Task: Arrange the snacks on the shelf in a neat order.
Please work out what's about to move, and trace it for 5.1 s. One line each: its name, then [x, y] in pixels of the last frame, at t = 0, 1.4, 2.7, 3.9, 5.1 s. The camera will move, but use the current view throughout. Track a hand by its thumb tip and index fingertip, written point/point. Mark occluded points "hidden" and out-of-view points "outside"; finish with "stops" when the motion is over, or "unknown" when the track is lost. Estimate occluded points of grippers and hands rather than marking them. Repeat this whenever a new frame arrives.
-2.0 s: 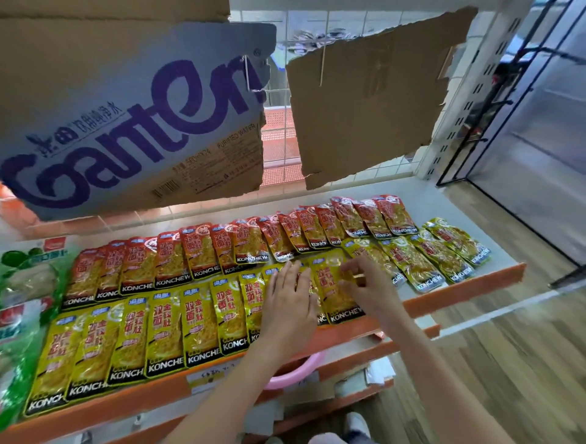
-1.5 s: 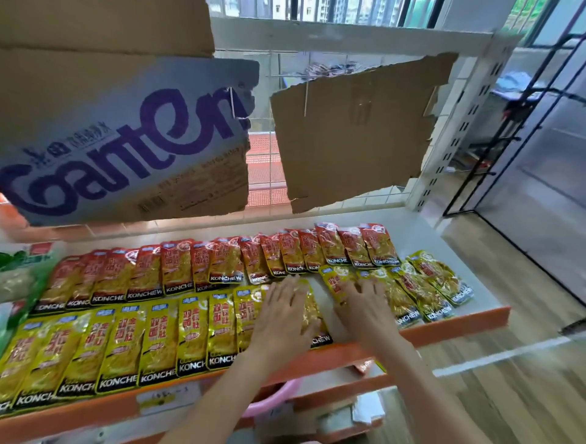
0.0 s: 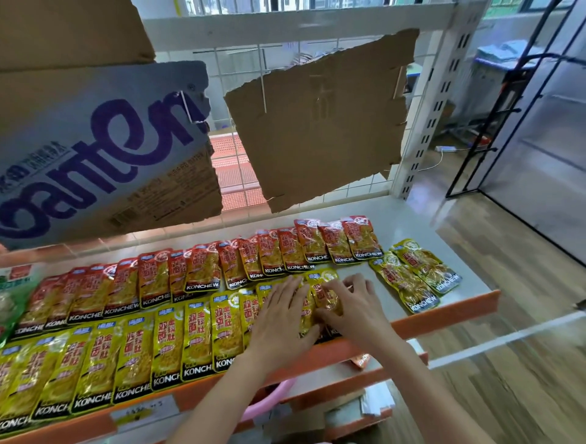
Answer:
yellow Konchew snack packet: [279, 307] [305, 311] stops
yellow Konchew snack packet: [403, 283] [361, 294] [350, 285] stops
yellow Konchew snack packet: [426, 265] [387, 282] [382, 283] stops
left hand: [321, 316]/[309, 272] [366, 304]/[356, 268] [341, 243]/[329, 220] [285, 259]/[277, 234] [211, 272]/[200, 245]
right hand: [313, 304]/[320, 280] [379, 286]/[378, 264] [356, 242]/[350, 218] [311, 254]/[302, 231] [228, 270]/[223, 238]

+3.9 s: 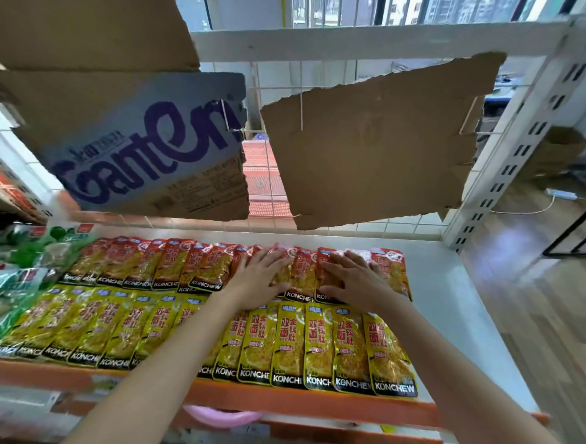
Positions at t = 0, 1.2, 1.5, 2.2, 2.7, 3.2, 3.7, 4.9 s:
left hand: [291, 283]/[292, 254] [217, 274]/[217, 245] [211, 277]/[214, 247] [210, 266]/[209, 243] [200, 276]/[200, 244] [215, 273]/[216, 244] [247, 279]/[251, 244] [268, 288]/[269, 247]
right hand: [319, 285]/[319, 258] [231, 277]/[238, 244] [225, 284]/[238, 246] [222, 281]/[244, 243] [210, 283]/[225, 247] [260, 284]/[265, 250] [253, 284]/[269, 247] [288, 280]/[292, 254]

